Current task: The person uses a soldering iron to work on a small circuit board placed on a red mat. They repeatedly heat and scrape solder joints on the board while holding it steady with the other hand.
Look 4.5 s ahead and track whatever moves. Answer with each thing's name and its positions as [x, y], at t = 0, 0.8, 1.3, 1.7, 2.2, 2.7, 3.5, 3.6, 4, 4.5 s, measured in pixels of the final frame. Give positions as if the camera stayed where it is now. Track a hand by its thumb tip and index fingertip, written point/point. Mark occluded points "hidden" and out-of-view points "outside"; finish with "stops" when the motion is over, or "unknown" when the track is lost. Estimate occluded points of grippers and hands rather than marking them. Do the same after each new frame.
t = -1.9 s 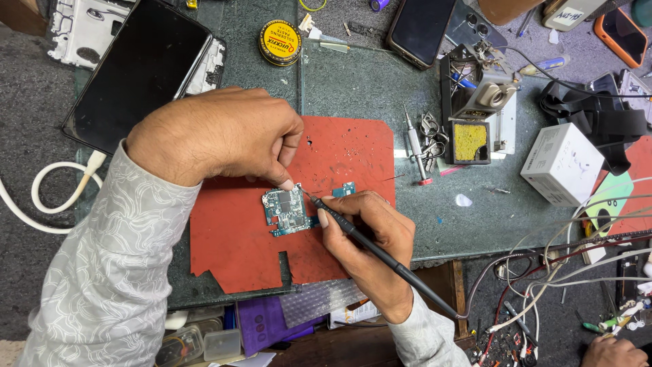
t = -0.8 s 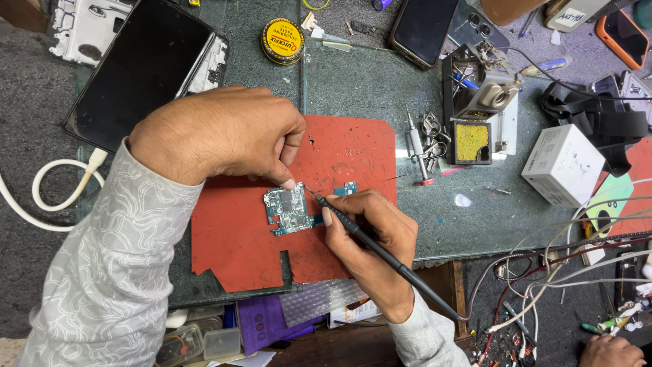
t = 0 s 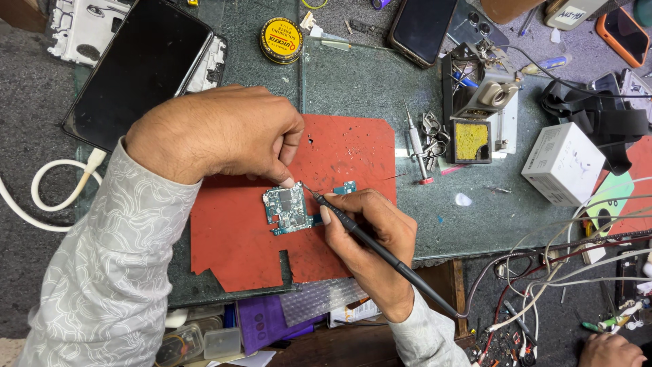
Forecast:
right hand: [324, 211]/[331, 202] [324, 212]/[331, 203] [323, 212]/[330, 203] [322, 213]/[329, 205] [323, 214]/[330, 204] [319, 216]/[327, 204] [320, 219]/[325, 207] [323, 216]/[329, 206] [340, 211]/[335, 202] [336, 214]/[333, 197]

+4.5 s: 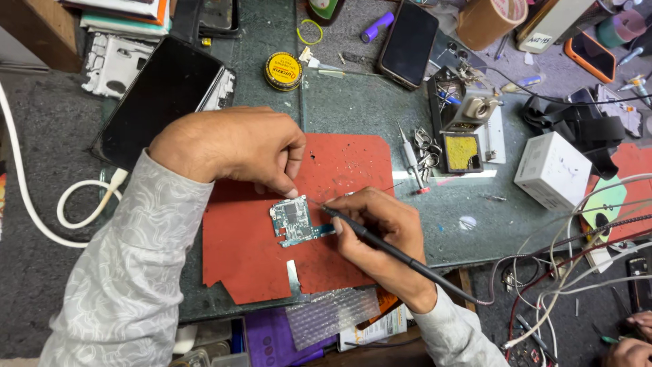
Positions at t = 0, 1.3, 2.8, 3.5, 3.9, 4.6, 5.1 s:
right hand: [339, 227]/[335, 212] [336, 230]/[331, 216] [335, 238]/[325, 223] stops

